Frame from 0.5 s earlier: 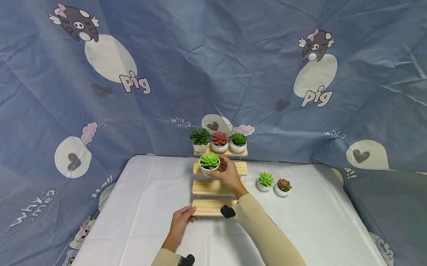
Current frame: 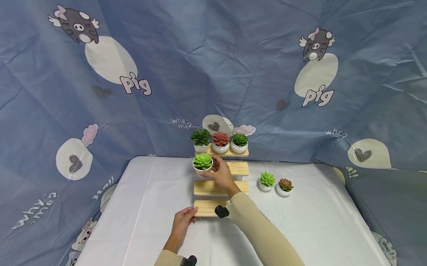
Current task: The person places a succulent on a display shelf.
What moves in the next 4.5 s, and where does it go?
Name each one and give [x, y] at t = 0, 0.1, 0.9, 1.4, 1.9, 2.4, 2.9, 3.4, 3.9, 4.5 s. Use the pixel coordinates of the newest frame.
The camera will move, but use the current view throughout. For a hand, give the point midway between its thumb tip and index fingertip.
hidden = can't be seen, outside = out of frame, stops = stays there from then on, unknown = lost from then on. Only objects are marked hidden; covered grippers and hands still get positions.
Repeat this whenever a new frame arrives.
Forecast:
right hand: [200, 163] [198, 163] [208, 168] [233, 171] [262, 175] [279, 179] [286, 185] [281, 188] [281, 189] [282, 193]

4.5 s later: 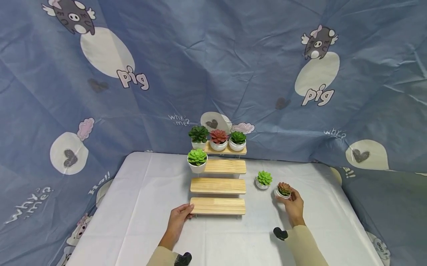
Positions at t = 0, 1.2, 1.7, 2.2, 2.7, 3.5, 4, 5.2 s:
brownish succulent in a round white pot: [284, 191] [261, 172] [248, 166] [233, 162] [222, 162] [217, 161] stops
right hand: [279, 192] [255, 173] [242, 167] [228, 163] [217, 163] [212, 162] [225, 165] [266, 173]

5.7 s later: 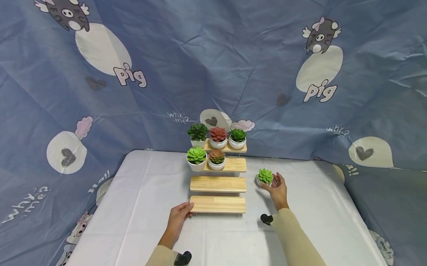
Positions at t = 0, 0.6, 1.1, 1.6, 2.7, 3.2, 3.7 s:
spiky bright green succulent in a small white pot: [265, 178] [265, 179] [266, 179] [268, 178] [258, 166] [250, 162] hidden
right hand: [265, 178] [260, 180] [261, 180] [261, 179] [253, 166] [245, 163] unknown

